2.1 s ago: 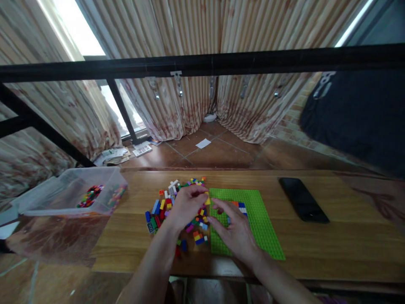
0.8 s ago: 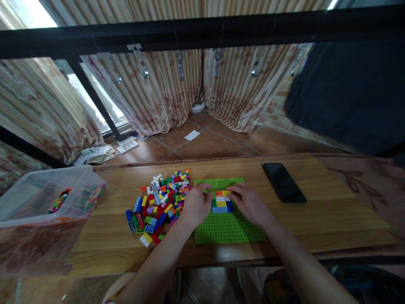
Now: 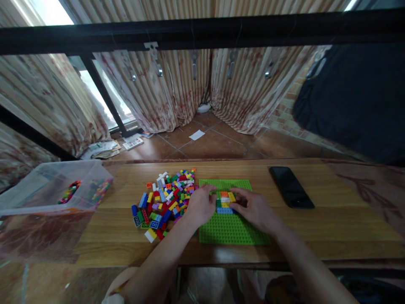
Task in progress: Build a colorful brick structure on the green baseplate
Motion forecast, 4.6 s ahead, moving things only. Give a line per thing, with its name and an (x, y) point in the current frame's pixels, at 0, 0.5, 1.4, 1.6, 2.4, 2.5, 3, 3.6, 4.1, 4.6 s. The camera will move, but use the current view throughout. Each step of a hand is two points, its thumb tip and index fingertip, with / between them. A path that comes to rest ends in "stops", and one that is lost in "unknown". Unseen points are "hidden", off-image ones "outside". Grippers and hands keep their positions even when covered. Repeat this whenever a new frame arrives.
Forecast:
pink brick: hidden hidden hidden hidden hidden hidden (176, 224) hidden hidden (215, 198)
left hand: (213, 195)/(217, 190) (213, 197)/(218, 191) (218, 211)/(229, 197) (221, 210)/(229, 197) (225, 215)/(230, 200) (226, 213)/(231, 199) (164, 203)/(168, 205) (179, 220)/(175, 220) (179, 214)/(176, 218) (216, 199)/(211, 204)
right hand: (231, 204)/(228, 192) (231, 202)/(228, 194) (232, 199)/(226, 193) (232, 200)/(226, 194) (230, 202)/(227, 194) (231, 203)/(227, 194) (231, 198)/(230, 192) (229, 195)/(226, 192) (229, 194)/(225, 192) (215, 209)/(213, 194)

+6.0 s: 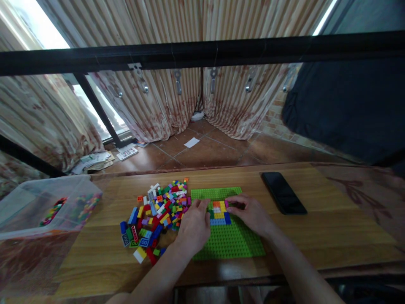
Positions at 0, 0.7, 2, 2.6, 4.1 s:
left hand: (207, 214)/(210, 200) (214, 223)/(229, 207) (209, 221)/(222, 197) (167, 190)/(170, 176) (168, 189)/(171, 182)
right hand: (227, 207)/(224, 202) (227, 208)/(223, 203) (235, 203)/(228, 197) (199, 225)/(195, 226) (183, 239)/(177, 232)

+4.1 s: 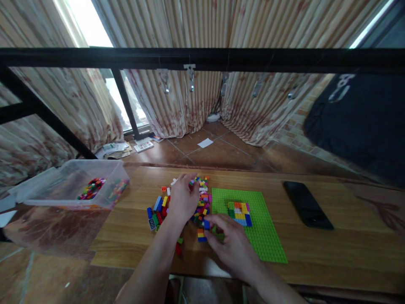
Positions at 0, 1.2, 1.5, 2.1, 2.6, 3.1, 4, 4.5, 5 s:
small blue brick: (207, 225) (255, 208) (257, 202) (237, 206) stops
left hand: (196, 182)/(199, 176) (229, 212)/(235, 210) (224, 208)/(229, 205) (226, 211)/(230, 208) (230, 215)/(236, 211) (232, 218)/(234, 211) (190, 193)/(196, 194) (192, 205)/(196, 203) (220, 207)/(220, 204)
right hand: (209, 231)/(203, 223) (256, 212)/(251, 204) (262, 204)/(253, 199) (244, 207)/(238, 207) (244, 207)/(239, 207) (243, 207)/(240, 202) (256, 197)/(251, 196) (253, 197)/(250, 197) (245, 201)/(241, 195)

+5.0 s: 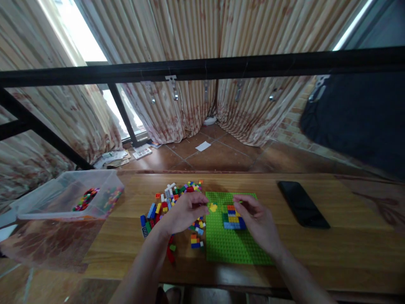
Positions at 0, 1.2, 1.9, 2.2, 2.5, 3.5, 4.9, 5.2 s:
small lime green brick: (209, 205) (221, 209) (224, 210) (225, 209) (226, 208) (227, 205) (236, 208) (221, 197)
small yellow brick: (214, 208) (224, 210) (226, 211) hidden hidden (231, 205) (237, 201) (233, 205)
left hand: (211, 211)/(211, 209) (225, 208)/(224, 205) (227, 210)/(226, 208) (229, 211)/(229, 209) (229, 210)/(230, 207) (228, 207)/(229, 201) (238, 210)/(237, 207) (223, 200)/(224, 192)
right hand: (236, 204)/(233, 199) (228, 207)/(225, 212) (227, 208)/(225, 218) (226, 208)/(226, 215) (229, 206)/(227, 211) (241, 200)/(233, 207) (239, 200)/(233, 200) (238, 202)/(231, 204)

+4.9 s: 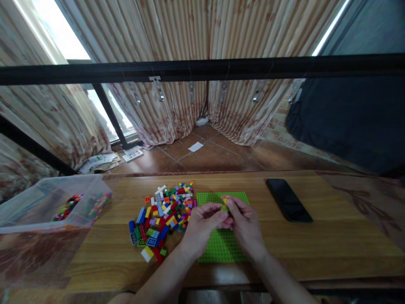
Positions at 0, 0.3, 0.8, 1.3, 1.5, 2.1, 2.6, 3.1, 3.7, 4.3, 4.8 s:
small lime green brick: (224, 209) (210, 198) (173, 186) (187, 193) (191, 195) (218, 216) (222, 217) (239, 210) (234, 218) (229, 219) (230, 219)
small yellow brick: (226, 201) (222, 206) (195, 213) hidden hidden hidden hidden hidden hidden hidden hidden
left hand: (226, 211)/(226, 208) (211, 202)/(212, 194) (175, 187)/(173, 186) (188, 197)/(188, 190) (193, 197)/(192, 192) (216, 214)/(216, 212) (215, 214)/(218, 216) (213, 217)/(220, 216) (218, 221)/(224, 218) (221, 224)/(227, 221) (224, 227)/(228, 223)
right hand: (228, 201)/(222, 200) (226, 202)/(220, 204) (188, 216)/(187, 208) (186, 212)/(179, 209) (207, 202)/(204, 199) (220, 219)/(214, 213) (224, 221)/(218, 213) (243, 214)/(236, 209) (236, 223)/(232, 214) (232, 218)/(231, 211) (231, 216)/(231, 210)

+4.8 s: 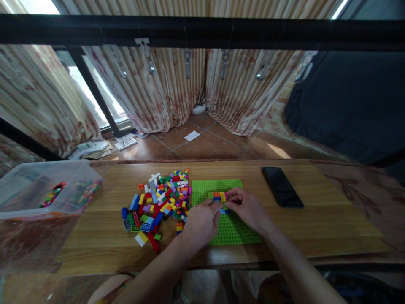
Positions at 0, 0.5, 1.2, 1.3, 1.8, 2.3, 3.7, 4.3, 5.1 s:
left hand: (218, 213)/(223, 209) (221, 217)/(224, 214) (193, 187)/(198, 183) (185, 182)/(189, 177) (164, 175)/(168, 170) (154, 171)/(158, 168) (160, 202)/(165, 204) (159, 211)/(177, 200) (154, 204)/(159, 204)
right hand: (226, 202)/(225, 197) (224, 203)/(227, 199) (239, 181)/(240, 183) (233, 184)/(234, 185) (193, 237)/(187, 233) (154, 261)/(151, 257) (189, 220)/(186, 218) (191, 217)/(188, 219) (192, 215)/(191, 219)

